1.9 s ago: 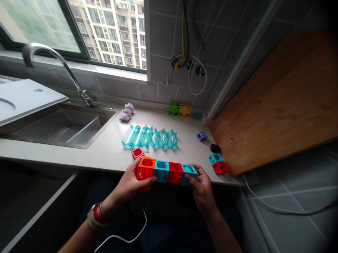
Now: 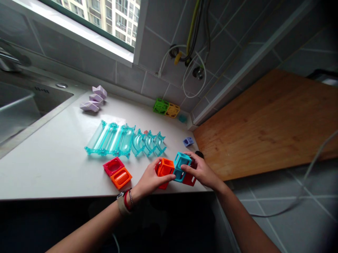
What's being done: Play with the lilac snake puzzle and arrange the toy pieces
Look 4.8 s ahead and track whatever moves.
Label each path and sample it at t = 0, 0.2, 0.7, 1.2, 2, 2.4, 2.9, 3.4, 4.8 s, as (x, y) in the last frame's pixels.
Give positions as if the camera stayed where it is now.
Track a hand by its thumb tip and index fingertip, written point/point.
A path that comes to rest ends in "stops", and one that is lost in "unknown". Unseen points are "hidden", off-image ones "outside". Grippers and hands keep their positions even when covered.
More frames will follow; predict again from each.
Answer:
orange double cube block: (165, 171) (164, 172) (160, 173) (160, 176) stops
teal cube block: (179, 174) (178, 174) (174, 172) (172, 170) stops
teal cube block: (183, 162) (182, 161) (175, 159) (169, 156) stops
red cube block: (190, 177) (189, 177) (186, 168) (183, 166) (194, 159) (199, 163) (188, 172) stops
red cube block: (204, 177) (204, 177) (204, 177) (204, 177) (204, 177) (204, 177) (205, 176) (206, 177) (194, 168)
left hand: (176, 177)/(170, 165) (175, 176)/(169, 165) (171, 172)/(166, 161) (169, 167)/(168, 160) (165, 164)/(166, 165) stops
right hand: (182, 168)/(181, 156) (180, 166)/(179, 155) (183, 175)/(182, 161) (182, 168)/(182, 157) (198, 163)/(195, 153) (202, 169)/(203, 163) (206, 177)/(208, 171) (207, 179)/(202, 169) (191, 173)/(189, 159)

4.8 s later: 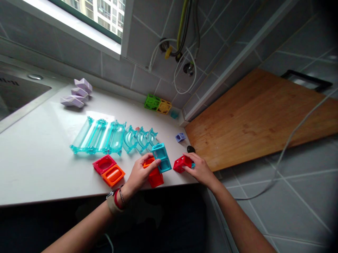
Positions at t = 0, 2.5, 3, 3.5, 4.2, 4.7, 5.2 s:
orange double cube block: (154, 174) hidden hidden hidden (152, 176) (147, 175) (117, 210)
teal cube block: (164, 164) hidden hidden hidden (166, 165) (159, 163) (110, 168)
teal cube block: (160, 151) hidden hidden hidden (163, 153) (157, 151) (109, 153)
red cube block: (178, 166) (87, 177) (102, 153) (84, 154) (85, 159) (88, 152) (135, 162)
red cube block: (186, 162) (79, 163) (79, 148) (62, 148) (68, 158) (82, 148) (155, 163)
right hand: (183, 167)/(182, 154) (93, 175)/(117, 152) (108, 158)/(121, 146) (77, 158)/(103, 149) (96, 156)/(102, 145) (89, 154)/(103, 149) (126, 171)/(128, 163)

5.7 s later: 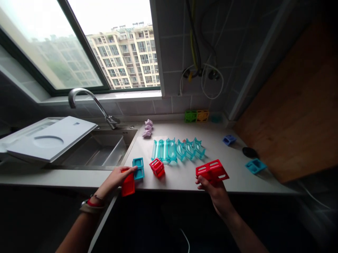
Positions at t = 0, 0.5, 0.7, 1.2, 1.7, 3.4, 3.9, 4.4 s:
orange cube block: (160, 173) (163, 172) (169, 172) (221, 208) (224, 218) (229, 167) (226, 170) (224, 171)
red cube block: (204, 174) (212, 169) (218, 178) (244, 189) (242, 196) (181, 117) (182, 115) (182, 113)
red cube block: (218, 171) (230, 170) (239, 179) (276, 192) (276, 199) (180, 112) (181, 110) (182, 108)
red cube block: (156, 167) (161, 165) (168, 165) (223, 185) (225, 191) (183, 122) (183, 120) (183, 119)
left hand: (138, 167)/(136, 173) (163, 172)/(152, 154) (171, 169)/(162, 157) (224, 196)/(217, 175) (233, 206)/(214, 172) (182, 118)/(180, 118) unknown
right hand: (199, 178)/(200, 174) (206, 179)/(204, 167) (215, 191)/(212, 170) (257, 208)/(232, 178) (259, 217)/(230, 184) (228, 164)/(226, 159) (225, 166)/(224, 160) (222, 168)/(223, 160)

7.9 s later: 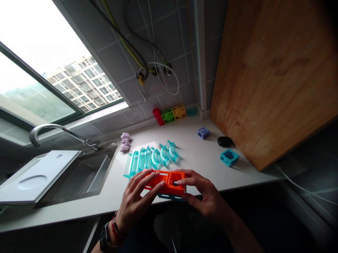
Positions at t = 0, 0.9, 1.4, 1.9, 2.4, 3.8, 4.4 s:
orange double cube block: (157, 181) (156, 183) (157, 183) (158, 184) (160, 186) (160, 188) (171, 190)
orange cube block: (177, 183) (176, 181) (177, 172) (178, 182) (178, 181) (179, 181) (175, 176)
teal cube block: (165, 195) (166, 195) (167, 195) hidden hidden hidden (187, 188)
teal cube block: (178, 197) (177, 193) (178, 190) hidden hidden hidden (190, 175)
left hand: (153, 189)/(163, 183) (159, 195)/(154, 169) (165, 190)/(154, 169) (167, 193)/(155, 171) (170, 196)/(158, 174) (163, 195)/(160, 180) (174, 193)/(174, 171)
right hand: (184, 196)/(177, 184) (182, 192)/(180, 168) (183, 177)/(185, 162) (181, 191)/(177, 168) (179, 189)/(178, 171) (177, 194)/(176, 171) (181, 190)/(186, 162)

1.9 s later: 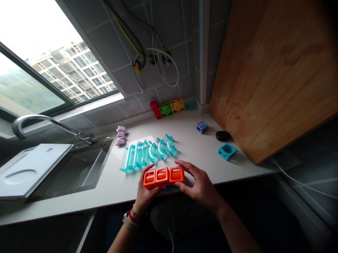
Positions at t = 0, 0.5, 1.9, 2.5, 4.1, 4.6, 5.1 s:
orange double cube block: (156, 178) (158, 179) (158, 181) (170, 183) (148, 116) (149, 114) (149, 112)
orange cube block: (176, 175) (177, 175) (177, 175) (173, 170) (144, 110) (145, 108) (147, 106)
teal cube block: hidden hidden hidden (186, 181) (194, 165) stops
teal cube block: hidden hidden hidden (188, 169) (197, 154) stops
left hand: (165, 186)/(153, 165) (168, 189)/(155, 168) (161, 188)/(158, 174) (173, 186)/(173, 165) (146, 109)/(146, 109) unknown
right hand: (179, 184)/(176, 162) (177, 183)/(176, 165) (176, 187)/(174, 164) (180, 183)/(184, 156) (198, 157)/(195, 162) (199, 156)/(196, 162) unknown

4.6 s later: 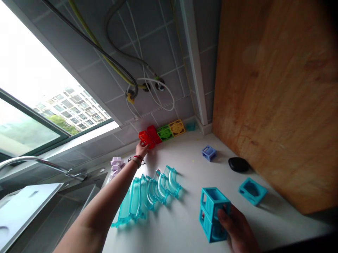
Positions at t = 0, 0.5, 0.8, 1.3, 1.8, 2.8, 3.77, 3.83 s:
teal cube block: (213, 226) (213, 224) (213, 223) outside (173, 223) outside outside outside
teal cube block: (215, 202) (214, 201) (213, 200) (203, 224) (180, 212) outside outside outside
teal cube block: (252, 191) (252, 191) (252, 191) (252, 191) (252, 191) (205, 249) outside outside

